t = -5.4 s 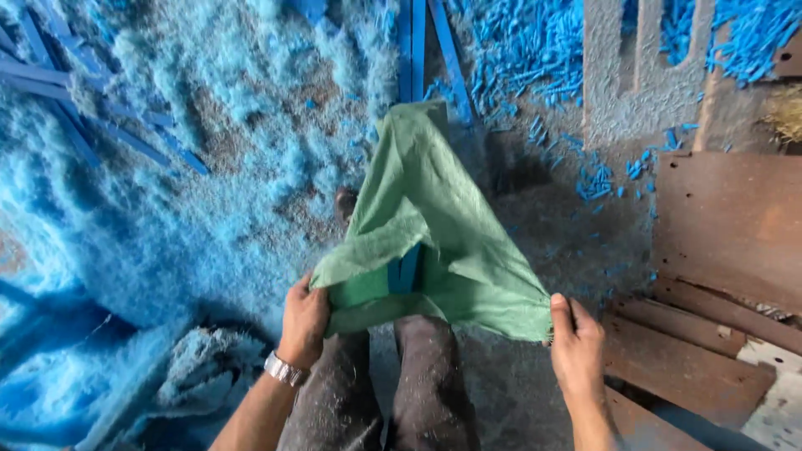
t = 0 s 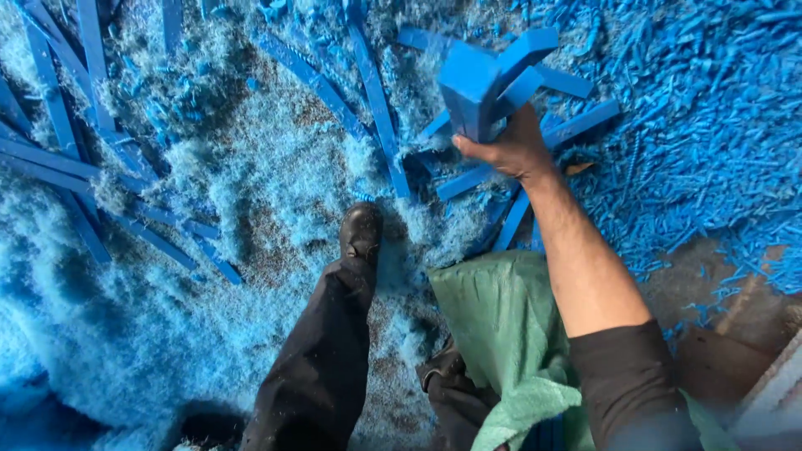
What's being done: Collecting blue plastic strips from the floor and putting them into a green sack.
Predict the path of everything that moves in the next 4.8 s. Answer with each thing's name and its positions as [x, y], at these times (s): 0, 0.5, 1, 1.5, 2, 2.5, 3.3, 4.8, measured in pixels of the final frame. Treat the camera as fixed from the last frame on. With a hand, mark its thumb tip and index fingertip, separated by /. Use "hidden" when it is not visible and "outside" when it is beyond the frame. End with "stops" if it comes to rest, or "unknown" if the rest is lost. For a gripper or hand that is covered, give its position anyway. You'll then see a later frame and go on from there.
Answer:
green woven sack: hidden hidden [521, 382] [506, 345] [504, 348] [489, 324] [465, 373] [453, 368]
bundle of blue plastic strips: [489, 94] [459, 117] [579, 172] outside [563, 438] [488, 379] [522, 447] outside
right hand: [460, 138]/[477, 95] [430, 157]/[465, 113] [526, 200]/[550, 155] outside outside [509, 450]/[523, 416] outside outside

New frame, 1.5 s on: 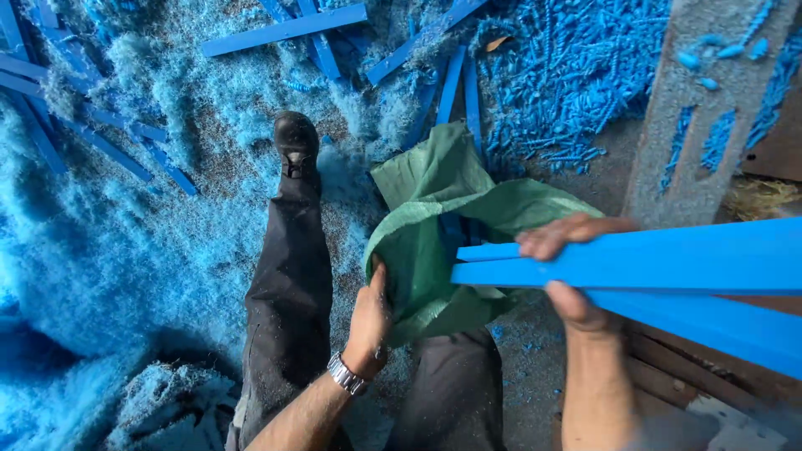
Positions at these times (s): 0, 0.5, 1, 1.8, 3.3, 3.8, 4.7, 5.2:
green woven sack: [451, 238] [453, 245] [437, 223] [419, 266] [406, 268] [423, 257] [377, 261] [368, 228]
bundle of blue plastic strips: [627, 276] [466, 252] [414, 234] [419, 244] [455, 317] hidden hidden hidden
left hand: [382, 286]/[388, 275] [380, 276]/[394, 305] [362, 244]/[378, 261] [359, 326]/[360, 329] [316, 296]/[285, 258] [353, 228]/[359, 218] [304, 296]/[301, 283] [346, 144]/[342, 135]
right hand: [550, 286]/[574, 241] [456, 303]/[466, 281] [437, 291]/[450, 267] [447, 316]/[474, 281] [534, 349]/[520, 339] [526, 318]/[514, 314] [451, 326]/[447, 330] [443, 178]/[449, 179]

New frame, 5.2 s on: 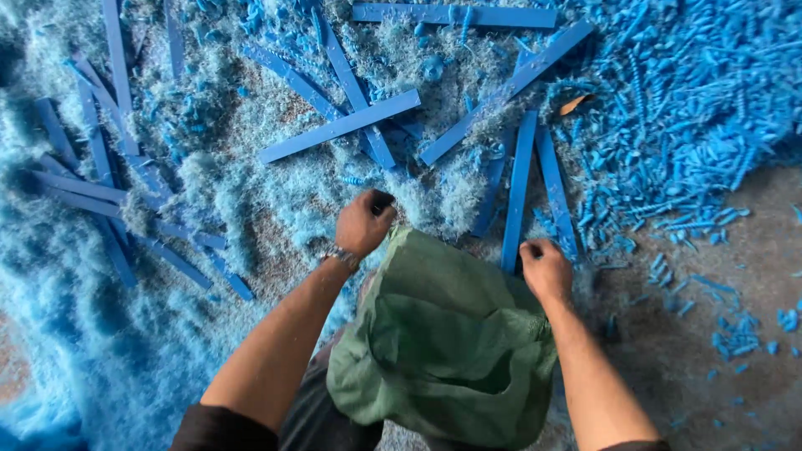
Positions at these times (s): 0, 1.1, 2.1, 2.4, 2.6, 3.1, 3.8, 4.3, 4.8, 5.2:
bundle of blue plastic strips: hidden [372, 159] [345, 175] [341, 188] [337, 182] [368, 195] [460, 242] [461, 385] [513, 411] outside
blue plastic strip: [340, 127] [305, 83] hidden hidden hidden hidden hidden hidden hidden hidden
blue plastic strip: [519, 190] [350, 119] hidden hidden hidden hidden hidden hidden hidden hidden
long blue plastic strip: [506, 94] [506, 94] [506, 94] [506, 94] [496, 91] [390, 207] hidden hidden hidden hidden
left hand: [394, 212]/[389, 200] [389, 172]/[381, 170] [350, 179]/[360, 174] [355, 197]/[361, 185] [349, 196]/[358, 187] [366, 203]/[385, 198] [447, 308]/[449, 261] [452, 419]/[447, 367] [417, 429]/[408, 386] [433, 401]/[444, 378]
right hand: [523, 244]/[530, 244] [410, 163]/[407, 164] [372, 271]/[384, 268] [428, 164]/[434, 170] [418, 127]/[439, 142] [394, 275]/[416, 272] [484, 276]/[470, 257] [466, 407]/[463, 366] [492, 433]/[480, 388] outside

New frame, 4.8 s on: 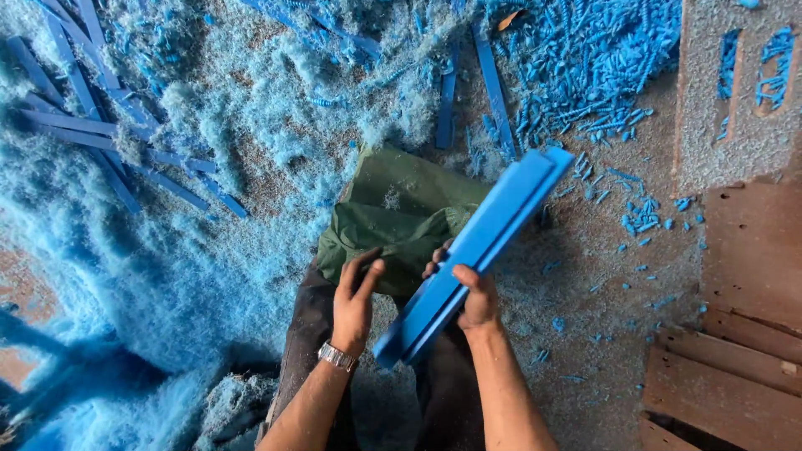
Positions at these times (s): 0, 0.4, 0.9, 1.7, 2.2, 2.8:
green woven sack: [401, 219] [401, 219] [401, 219] [416, 215] [421, 203] [429, 208]
bundle of blue plastic strips: [474, 257] [544, 299] [518, 238] [409, 324] [380, 355] [396, 291]
left hand: [396, 276]/[388, 251] [410, 262]/[419, 249] [408, 276]/[411, 284] [386, 227]/[386, 210] [367, 275]/[366, 258] [377, 275]/[368, 273]
right hand: [456, 271]/[448, 248] [475, 319]/[483, 256] [467, 260]/[478, 223] [412, 315]/[392, 323] [384, 303]/[366, 325] [450, 263]/[436, 248]

